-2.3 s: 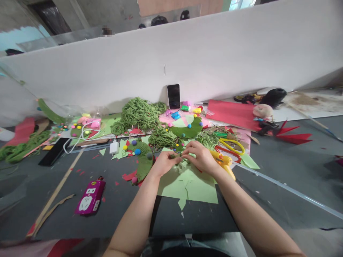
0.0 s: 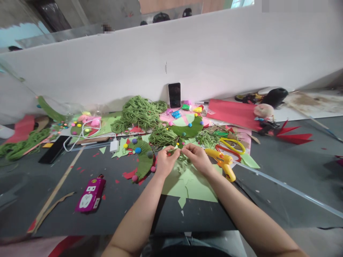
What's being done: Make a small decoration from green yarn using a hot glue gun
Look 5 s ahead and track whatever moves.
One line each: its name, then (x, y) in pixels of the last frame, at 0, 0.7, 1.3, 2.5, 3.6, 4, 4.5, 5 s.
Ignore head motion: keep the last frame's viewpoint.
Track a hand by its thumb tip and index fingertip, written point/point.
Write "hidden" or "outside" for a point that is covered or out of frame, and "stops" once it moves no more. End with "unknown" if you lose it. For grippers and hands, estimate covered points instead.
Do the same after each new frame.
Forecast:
small green paper and yarn decoration: (176, 148) (172, 146) (164, 143) (160, 124) (172, 125) (172, 127) (175, 127) (177, 130)
left hand: (180, 150)/(179, 153) (175, 145)/(175, 149) (170, 143)/(170, 147) (165, 125)/(165, 128) (177, 125)/(176, 132) (177, 126)/(177, 132) (179, 128)/(180, 134) (182, 130)/(181, 136)
right hand: (181, 148)/(183, 153) (180, 153)/(181, 156) (179, 155)/(181, 158) (189, 135)/(184, 133) (182, 132)/(178, 135) (181, 136)/(179, 138) (186, 136)/(185, 140) (183, 137)/(184, 140)

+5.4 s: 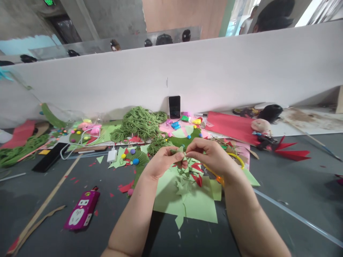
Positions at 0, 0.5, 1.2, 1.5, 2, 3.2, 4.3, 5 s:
small green paper and yarn decoration: (181, 151) (180, 149) (176, 143) (178, 146) (178, 149) (182, 151) (174, 143) (176, 144)
left hand: (185, 154)/(185, 159) (185, 151)/(184, 155) (180, 146)/(180, 148) (183, 149)/(182, 153) (182, 152)/(180, 157) (186, 153)/(185, 156) (174, 141)/(176, 143) (176, 142)/(177, 144)
right hand: (188, 153)/(188, 157) (186, 149)/(187, 152) (187, 149)/(181, 139) (186, 151)/(183, 152) (188, 155)/(183, 154) (187, 150)/(181, 149) (178, 144)/(180, 147) (178, 145)/(181, 147)

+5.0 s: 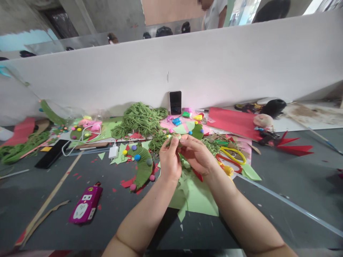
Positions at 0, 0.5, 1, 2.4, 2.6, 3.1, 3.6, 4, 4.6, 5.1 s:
small green paper and yarn decoration: (177, 139) (177, 139) (177, 137) (179, 142) (181, 144) (184, 146) (179, 138) (178, 138) (180, 141) (176, 140)
left hand: (177, 136)/(178, 139) (178, 137)/(178, 138) (179, 136)/(178, 138) (184, 145)/(183, 145) (186, 147)/(184, 150) (189, 150)/(186, 154) (183, 139)/(182, 144) (182, 141)/(182, 141) (184, 143)/(183, 145) (181, 144)/(178, 144)
right hand: (180, 140)/(183, 142) (181, 140)/(183, 142) (182, 142)/(182, 140) (188, 143)/(180, 138) (188, 146)/(184, 149) (190, 146)/(187, 148) (183, 144)/(184, 145) (184, 141)/(184, 143) (186, 144)/(186, 146) (181, 143)/(185, 147)

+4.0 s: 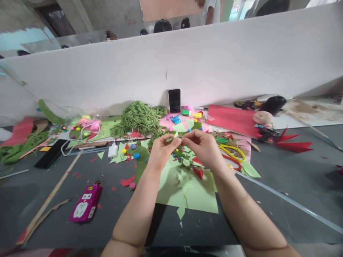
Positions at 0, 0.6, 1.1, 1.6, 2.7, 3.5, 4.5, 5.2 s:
small green paper and yarn decoration: (176, 136) (179, 140) (174, 139) (176, 141) (175, 143) (175, 147) (171, 137) (168, 135)
left hand: (181, 139)/(181, 139) (182, 141)/(182, 143) (179, 142)/(177, 143) (181, 146)/(178, 143) (178, 147)/(177, 144) (180, 152)/(178, 151) (177, 139)/(176, 140) (173, 135)/(171, 136)
right hand: (182, 140)/(183, 141) (184, 142)/(184, 145) (180, 142)/(184, 145) (181, 143)/(184, 147) (179, 145)/(183, 148) (184, 147)/(182, 149) (182, 143)/(175, 142) (182, 143)/(175, 142)

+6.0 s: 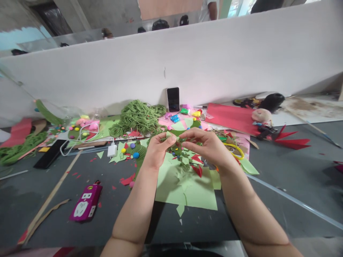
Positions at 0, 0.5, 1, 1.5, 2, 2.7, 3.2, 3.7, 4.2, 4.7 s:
small green paper and yarn decoration: (170, 135) (174, 135) (178, 137) (179, 136) (181, 131) (179, 130) (180, 130) (180, 130) (178, 136) (168, 156)
left hand: (177, 138)/(176, 141) (177, 136)/(178, 139) (181, 138)/(182, 139) (182, 136)/(182, 138) (189, 143)/(182, 133) (185, 137)/(184, 138) (176, 133)/(184, 138) (180, 137)/(179, 134) (181, 137)/(179, 136) (163, 151)/(163, 157)
right hand: (182, 144)/(179, 141) (179, 140)/(179, 138) (181, 140)/(179, 139) (182, 137)/(183, 141) (188, 131)/(189, 136) (185, 132)/(186, 138) (186, 131)/(188, 138) (185, 132)/(188, 138) (181, 138)/(183, 141) (180, 154)/(180, 160)

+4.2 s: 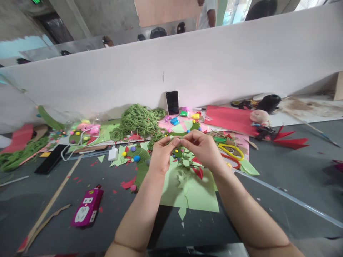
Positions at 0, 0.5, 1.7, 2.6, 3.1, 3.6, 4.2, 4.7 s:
small green paper and yarn decoration: (177, 138) (169, 158) (172, 165) (175, 140) (178, 140) (176, 162) (168, 177) (178, 169)
yellow hot glue gun: (228, 166) (228, 166) (228, 166) (228, 166) (228, 166) (222, 168) (232, 167) (220, 186)
left hand: (181, 139)/(179, 138) (163, 153)/(164, 160) (169, 165)/(166, 169) (178, 140)/(178, 141) (181, 139)/(181, 141) (180, 158)/(179, 160) (167, 169)/(166, 173) (177, 164)/(179, 169)
right hand: (181, 140)/(183, 144) (180, 156)/(180, 161) (177, 166)/(176, 169) (180, 146)/(179, 149) (181, 145)/(184, 155) (223, 185)/(228, 180) (224, 173)/(223, 169) (210, 193)/(206, 189)

